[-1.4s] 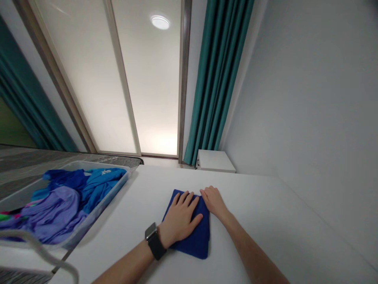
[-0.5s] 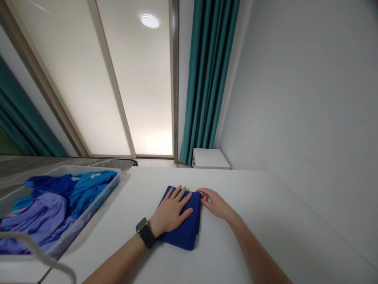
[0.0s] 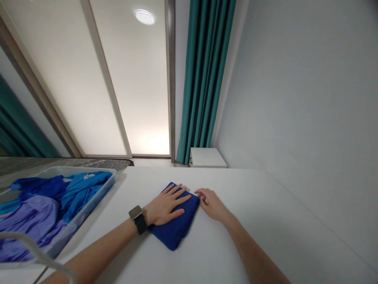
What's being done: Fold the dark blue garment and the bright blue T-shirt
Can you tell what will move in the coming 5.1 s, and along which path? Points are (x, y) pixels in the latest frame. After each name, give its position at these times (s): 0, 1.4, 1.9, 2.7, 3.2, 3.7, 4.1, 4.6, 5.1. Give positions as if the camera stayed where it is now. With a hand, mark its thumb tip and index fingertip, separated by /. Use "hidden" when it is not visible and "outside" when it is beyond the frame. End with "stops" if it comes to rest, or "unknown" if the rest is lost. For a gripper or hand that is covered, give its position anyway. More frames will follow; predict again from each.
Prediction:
dark blue folded garment: (174, 215) (170, 192) (169, 192) (170, 191) (169, 191) (169, 191) (169, 189) (172, 189) (172, 189)
left hand: (184, 212)/(192, 196) (168, 211)/(179, 199) (159, 210)/(172, 197) (164, 207)/(172, 196) (162, 203)/(172, 197) (166, 210)/(173, 196) (163, 206)/(172, 195) (155, 207)/(169, 193) (171, 205)/(174, 192)
right hand: (201, 199)/(195, 197) (189, 206)/(185, 203) (189, 206)/(184, 201) (188, 205)/(183, 196) (189, 203)/(182, 198) (189, 205)/(182, 197) (190, 200)/(182, 196) (187, 202)/(183, 191) (189, 198)/(185, 191)

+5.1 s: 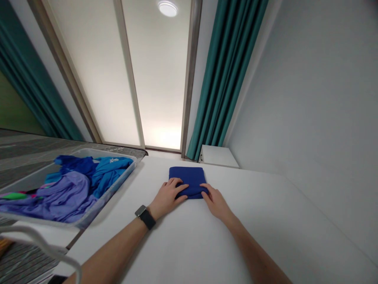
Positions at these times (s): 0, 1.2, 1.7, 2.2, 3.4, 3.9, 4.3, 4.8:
dark blue folded garment: (188, 181) (188, 182) (188, 181) (193, 182) (197, 181) stops
left hand: (186, 196)/(189, 185) (186, 197)/(196, 190) (166, 177)/(169, 169) (179, 189)/(178, 173) (183, 184)/(184, 173) (185, 190)/(186, 176) (186, 192)/(188, 176) (187, 196)/(187, 179)
right hand: (203, 193)/(200, 186) (206, 194)/(200, 186) (208, 196)/(205, 181) (216, 188)/(212, 178) (192, 175)/(190, 168) (193, 175)/(194, 167) stops

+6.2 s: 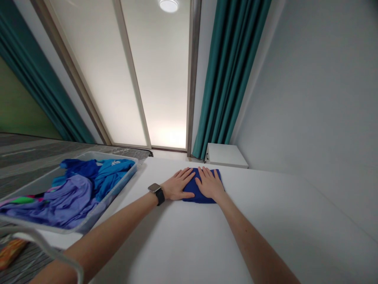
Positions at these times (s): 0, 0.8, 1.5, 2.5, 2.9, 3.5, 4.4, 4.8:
dark blue folded garment: (203, 185) (204, 186) (202, 207) (203, 200) (204, 193) (205, 181) (244, 182) (256, 183)
left hand: (194, 196)/(196, 173) (196, 191)/(201, 176) (178, 219)/(187, 203) (188, 205)/(193, 188) (189, 207)/(194, 187) (188, 197)/(193, 178) (231, 197)/(233, 180) (243, 196)/(244, 179)
right hand: (196, 178)/(199, 168) (208, 172)/(211, 165) (205, 177)/(204, 168) (195, 201)/(198, 183) (196, 195)/(198, 179) (197, 181)/(199, 169) (242, 181)/(241, 170) (263, 173)/(261, 167)

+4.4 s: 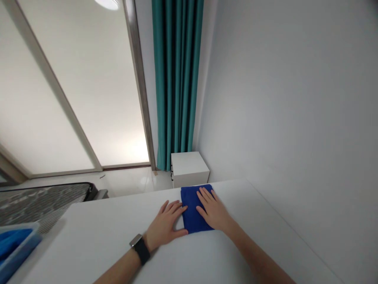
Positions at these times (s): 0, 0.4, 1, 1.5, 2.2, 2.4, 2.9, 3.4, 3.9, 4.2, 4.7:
dark blue folded garment: (199, 207) (211, 203) (230, 196) (246, 190) (248, 192) (247, 191) (247, 192) (247, 191) (248, 191) stops
left hand: (187, 233)/(189, 208) (199, 226)/(200, 203) (222, 215)/(219, 196) (243, 207)/(237, 191) (227, 188)/(229, 183) (224, 185)/(226, 180) (224, 187)/(225, 176) (222, 182)/(224, 175) (230, 198)/(234, 190) (229, 197)/(232, 187) (229, 203)/(233, 191)
right hand: (197, 207)/(196, 192) (217, 189)/(216, 181) (257, 201)/(251, 193) (277, 203)/(269, 196) (263, 204)/(260, 197) (268, 205)/(264, 197) (280, 206)/(277, 198) (275, 207)/(272, 198) (270, 204)/(264, 199) (270, 204)/(264, 200) (243, 206)/(238, 191)

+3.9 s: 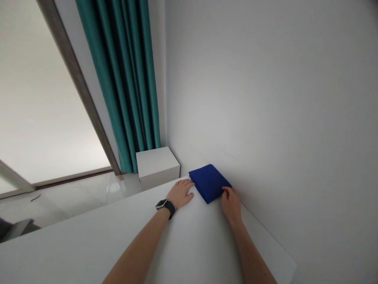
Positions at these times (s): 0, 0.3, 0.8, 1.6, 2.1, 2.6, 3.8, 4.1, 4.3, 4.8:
left hand: (192, 194)/(196, 185) (191, 193)/(195, 182) (191, 199)/(195, 186) (178, 205)/(181, 206) (159, 219)/(163, 215) (100, 245)/(109, 240) unknown
right hand: (226, 192)/(222, 188) (226, 192)/(222, 188) (204, 199)/(199, 186) (201, 213)/(191, 203) (176, 219)/(168, 215) (136, 231)/(126, 229) outside unknown

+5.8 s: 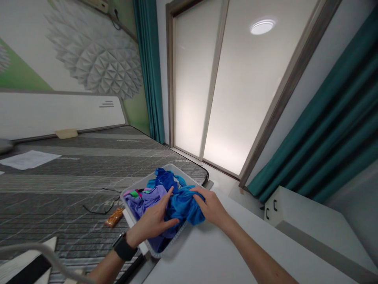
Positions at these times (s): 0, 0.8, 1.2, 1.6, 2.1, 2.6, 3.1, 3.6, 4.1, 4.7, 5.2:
bright blue T-shirt: (186, 205) (199, 212) (202, 233) (232, 264) outside outside outside outside outside outside outside
left hand: (174, 217)/(174, 190) (183, 215)/(183, 193) (178, 204)/(180, 206) (215, 234)/(223, 223) (240, 239)/(248, 235) (231, 229)/(233, 220) (236, 240)/(237, 231) (290, 258)/(309, 264) (262, 219)/(258, 223) (276, 251)/(281, 244) (247, 233)/(238, 234)
right hand: (193, 195)/(187, 193) (199, 198)/(194, 189) (211, 214)/(203, 211) (243, 244)/(230, 231) outside outside outside outside outside outside outside

